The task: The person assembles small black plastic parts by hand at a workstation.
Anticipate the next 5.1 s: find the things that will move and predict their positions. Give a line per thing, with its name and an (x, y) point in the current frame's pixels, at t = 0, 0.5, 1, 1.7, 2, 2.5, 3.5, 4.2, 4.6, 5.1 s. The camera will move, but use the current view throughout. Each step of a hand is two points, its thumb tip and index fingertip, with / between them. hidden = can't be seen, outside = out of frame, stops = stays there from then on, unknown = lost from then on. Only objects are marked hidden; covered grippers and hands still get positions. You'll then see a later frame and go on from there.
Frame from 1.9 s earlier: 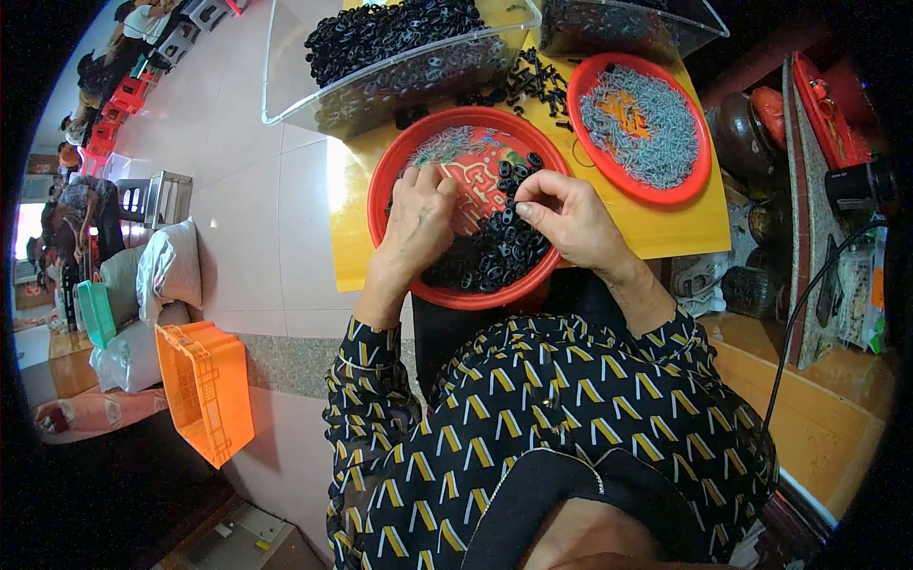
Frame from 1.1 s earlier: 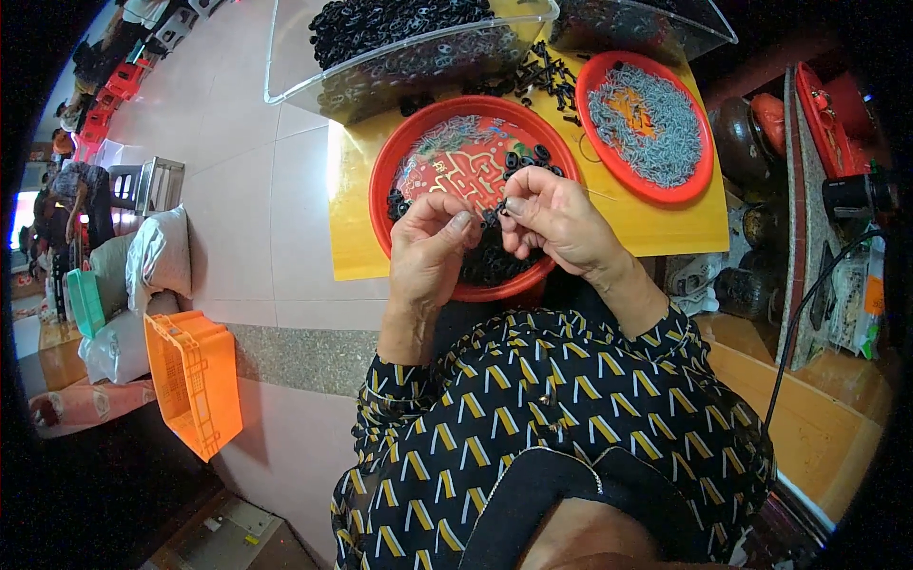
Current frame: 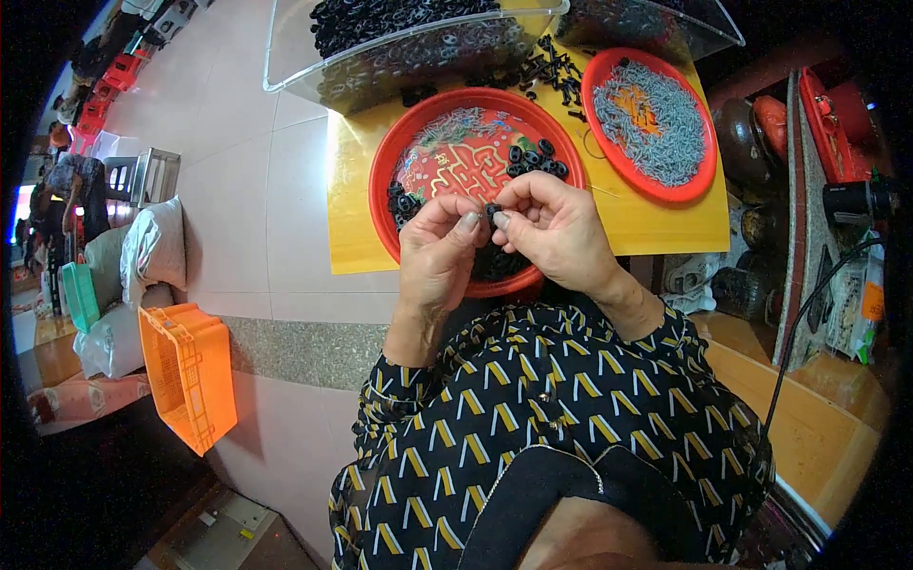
small black plastic clip half: (492, 211) (492, 212) (496, 212) (498, 213) (502, 212) (501, 213) hidden (499, 215) (500, 224) (504, 227)
small metal spring: (484, 215) (488, 218) (492, 218) (494, 217) (498, 218) (501, 220) hidden (500, 220) (498, 233) hidden
left hand: (472, 214)/(473, 207) (482, 220)/(482, 212) (484, 220)/(485, 212) (487, 221)/(486, 214) (486, 219)/(488, 213) (497, 220)/(498, 218) (431, 228)/(439, 208) (490, 241)/(489, 212) (482, 241)/(482, 210) (495, 248)/(491, 218)
right hand: (500, 216)/(496, 203) (501, 222)/(501, 211) (505, 222)/(506, 213) (511, 220)/(512, 212) (511, 221)/(512, 212) (510, 222)/(511, 216) (524, 218)/(520, 207) (512, 222)/(507, 214) (508, 233)/(507, 225) (509, 235)/(508, 225)

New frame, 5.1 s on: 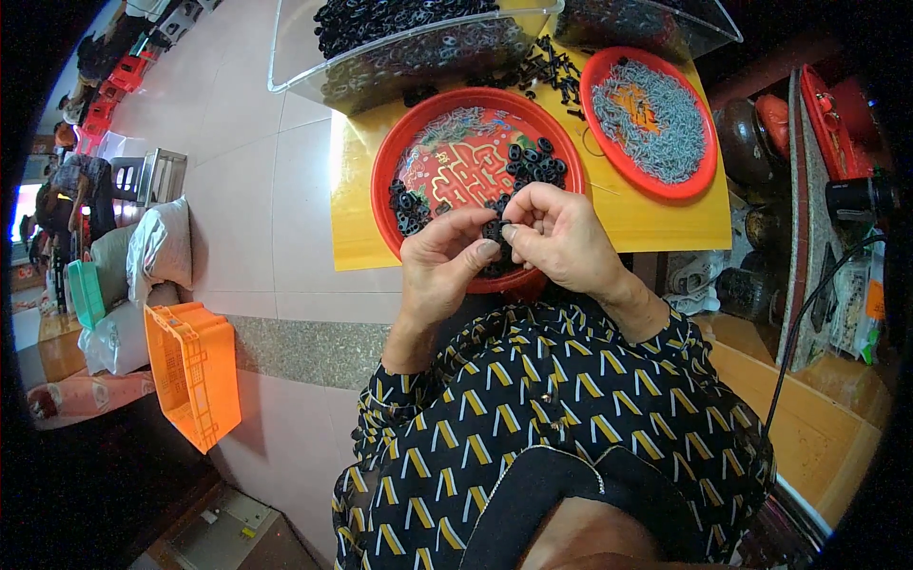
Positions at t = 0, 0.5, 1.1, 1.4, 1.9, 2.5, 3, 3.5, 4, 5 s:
left hand: (493, 245)/(489, 215) (496, 250)/(494, 226) (498, 242)/(494, 212) (492, 241)/(486, 210) (492, 243)/(485, 210) (494, 241)/(484, 213) (501, 246)/(490, 215) (401, 239)/(395, 225) (427, 210)/(433, 198) (443, 216)/(448, 204)
right hand: (506, 232)/(506, 221) (508, 236)/(505, 230) (514, 218)/(505, 220) (515, 215)/(503, 222) (510, 222)/(506, 227) (506, 225)/(505, 226) (498, 233)/(501, 229) (547, 79)/(536, 76) (464, 210)/(457, 197) (475, 202)/(466, 189)

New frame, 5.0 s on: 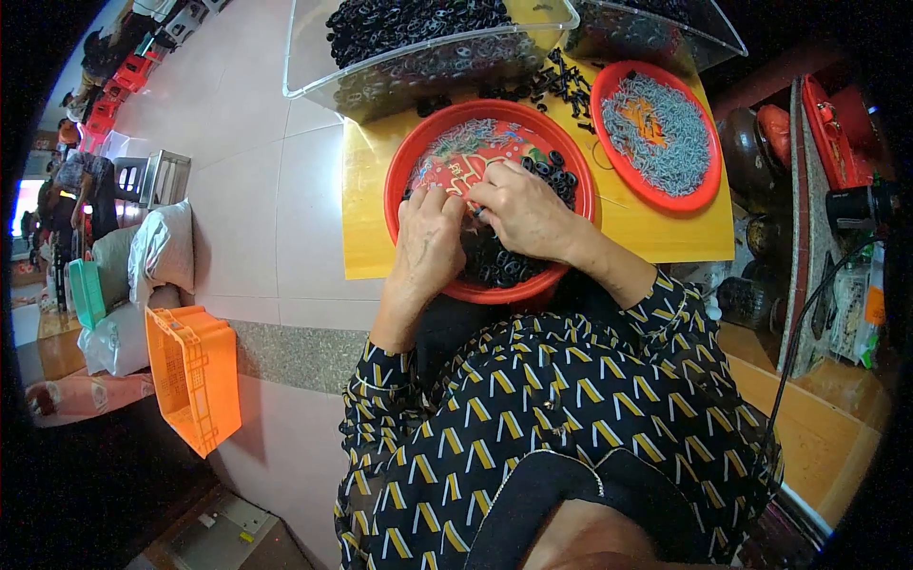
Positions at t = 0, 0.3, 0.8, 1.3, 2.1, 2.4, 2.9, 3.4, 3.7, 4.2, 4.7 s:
small black plastic clip half: hidden hidden (524, 189) (523, 211) (506, 224) (500, 231) (495, 239) (496, 242) (500, 239) (511, 233) (511, 216)
small metal spring: hidden hidden hidden hidden (493, 222) (484, 229) (489, 235) (490, 241) (495, 241) (508, 237) (510, 222)
left hand: (454, 225)/(459, 213) (435, 211)/(440, 197) (480, 211)/(486, 200) (486, 216)/(484, 208) (484, 226)/(477, 217) (471, 231)/(467, 225) (476, 238)/(471, 230) (476, 245)/(473, 238) (481, 243)/(477, 236) (501, 239)/(488, 221) (506, 227)/(498, 213)
right hand: (486, 212)/(478, 199) (473, 217)/(464, 209) (531, 195)/(540, 187) (529, 215)/(528, 205) (516, 222)/(503, 213) (507, 229)/(502, 215) (500, 238)/(500, 227) (503, 242)/(502, 234) (505, 245)/(506, 236) (518, 241)/(521, 234) (519, 226)/(515, 222)

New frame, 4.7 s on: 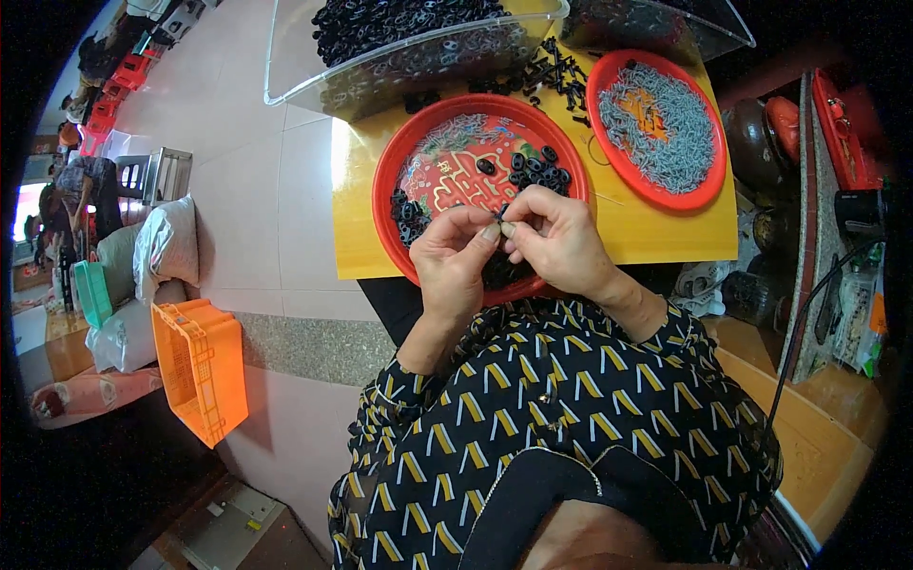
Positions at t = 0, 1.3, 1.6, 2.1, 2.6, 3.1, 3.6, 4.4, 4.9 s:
small black plastic clip half: (501, 218) (502, 218) (500, 218) (504, 212) (497, 230) (496, 219) (498, 226) (508, 235) (508, 230)
small black plastic clip half: hidden (463, 216) (474, 217) (488, 223) (480, 225) (477, 223) (485, 227) (500, 236) (501, 233)
left hand: (494, 229)/(487, 215) (466, 225)/(463, 209) (471, 222)/(469, 208) (488, 233)/(485, 207) (475, 229)/(473, 212) (476, 232)/(473, 206) (483, 242)/(480, 213) (498, 244)/(500, 221) (501, 244)/(501, 219)
right hand: (509, 227)/(505, 224) (513, 216)/(506, 210) (510, 217)/(503, 211) (512, 213)/(500, 203) (506, 226)/(492, 217) (504, 220)/(504, 212) (505, 228)/(506, 219) (513, 233)/(511, 226) (517, 230)/(518, 227)

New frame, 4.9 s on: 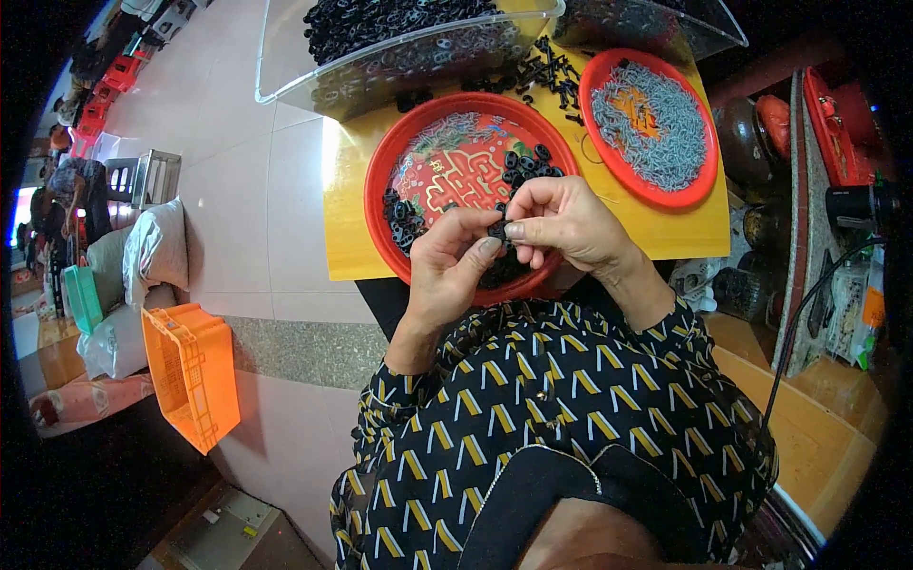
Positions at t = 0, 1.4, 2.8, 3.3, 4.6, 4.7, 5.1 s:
small black plastic clip half: hidden hidden hidden hidden (506, 205) (502, 208) (487, 216)
left hand: (496, 242)/(496, 217) (504, 246)/(505, 226) (486, 241)/(480, 206) (416, 228)/(410, 216) (458, 206)/(461, 194) (461, 213)/(463, 202) (463, 215)/(467, 212)
right hand: (513, 228)/(513, 225) (518, 236)/(512, 225) (608, 61)/(598, 77) (496, 193)/(492, 182) (510, 207)/(508, 201) (507, 210)/(504, 204) (492, 222)/(492, 211)

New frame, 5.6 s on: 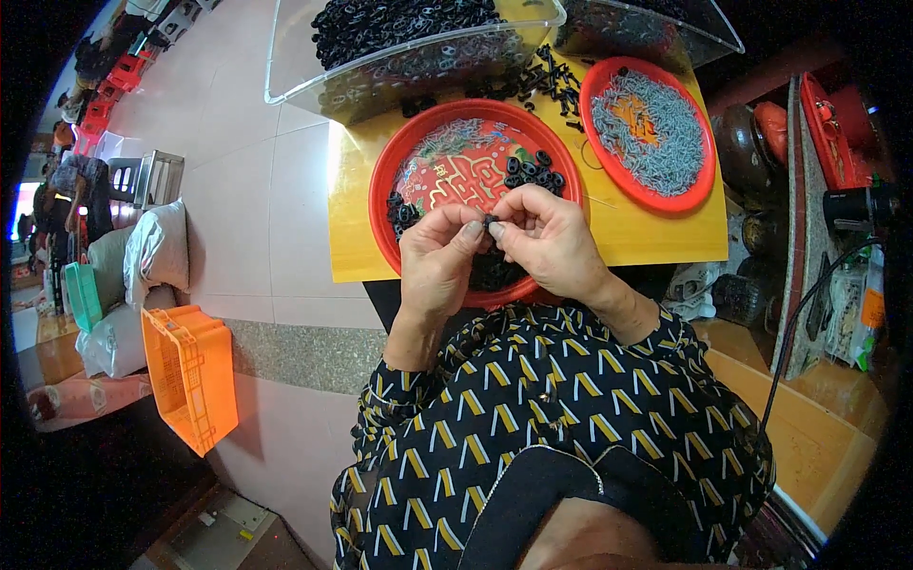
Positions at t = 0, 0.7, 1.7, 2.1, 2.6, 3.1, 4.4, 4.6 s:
small black plastic clip half: (491, 221) (503, 213) (537, 205) (500, 219) (503, 219) (504, 220) (499, 225) (504, 215)
small metal spring: (485, 224) (503, 221) (533, 200) (494, 217) (504, 225) (504, 227) (489, 222) (498, 214)
small black plastic clip half: hidden hidden (498, 195) (475, 219) (488, 224) (488, 225) (487, 229) (471, 225)
left hand: (477, 223)/(480, 220) (501, 222)/(502, 214) (491, 191)/(495, 180) (474, 228)/(472, 205) (488, 234)/(487, 209) (488, 238)/(489, 212) (484, 237)/(480, 221) (473, 230)/(467, 213)
right hand: (494, 228)/(494, 218) (511, 218)/(510, 214) (542, 203)/(540, 198) (510, 222)/(512, 216) (513, 227)/(515, 221) (513, 229)/(515, 223) (503, 226)/(500, 217) (510, 217)/(510, 212)

